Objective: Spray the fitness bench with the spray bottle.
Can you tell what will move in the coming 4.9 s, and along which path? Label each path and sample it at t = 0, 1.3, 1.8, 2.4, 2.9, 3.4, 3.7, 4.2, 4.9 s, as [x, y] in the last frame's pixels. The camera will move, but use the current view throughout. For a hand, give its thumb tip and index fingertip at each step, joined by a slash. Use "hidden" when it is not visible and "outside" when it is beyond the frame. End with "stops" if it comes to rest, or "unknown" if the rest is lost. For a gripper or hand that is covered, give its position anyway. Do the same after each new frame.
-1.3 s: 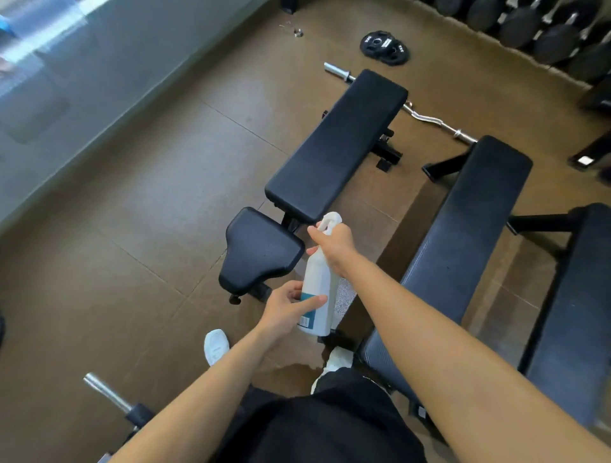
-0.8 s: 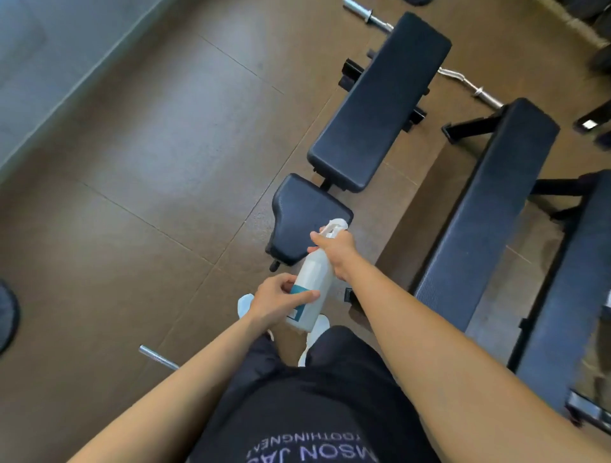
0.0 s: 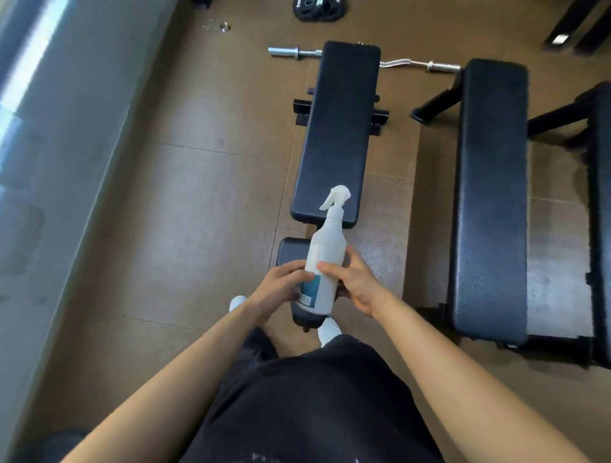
white spray bottle: [325, 258] [264, 162] [286, 118] [298, 43] [295, 54] [268, 137] [247, 199] [213, 239] [143, 76]
left hand: [315, 272]/[317, 268] [279, 118]/[274, 112] [300, 71]/[295, 73] outside/[307, 3] [312, 10]/[308, 16] [290, 108]/[295, 113] [266, 185]/[273, 183] [226, 239]/[240, 236] [82, 40]/[108, 48]
right hand: [315, 264]/[327, 242] [235, 136]/[261, 136] [264, 83]/[288, 89] outside/[297, 10] [276, 14]/[297, 19] [251, 104]/[266, 106] [228, 169]/[245, 176] [190, 209]/[214, 228] [87, 41]/[127, 52]

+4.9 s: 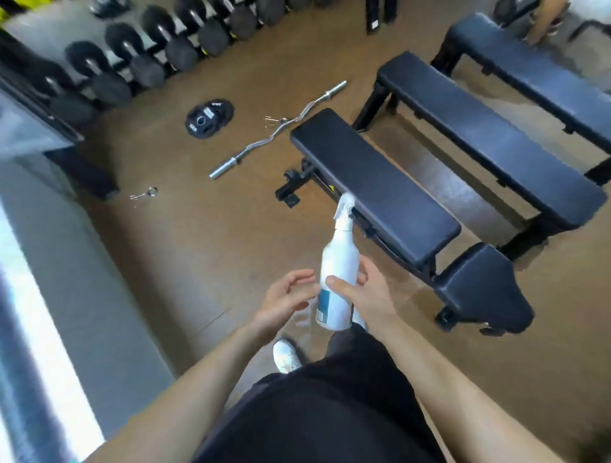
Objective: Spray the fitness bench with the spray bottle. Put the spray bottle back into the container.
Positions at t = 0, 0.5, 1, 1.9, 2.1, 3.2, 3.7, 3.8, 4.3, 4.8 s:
white spray bottle: [339, 267] [203, 258] [100, 320] outside outside outside stops
left hand: [322, 285]/[317, 273] [223, 296]/[211, 295] [123, 333]/[105, 346] outside outside outside outside outside outside outside
right hand: [326, 281]/[343, 259] [189, 264]/[194, 246] [58, 297]/[55, 289] outside outside outside outside outside outside outside

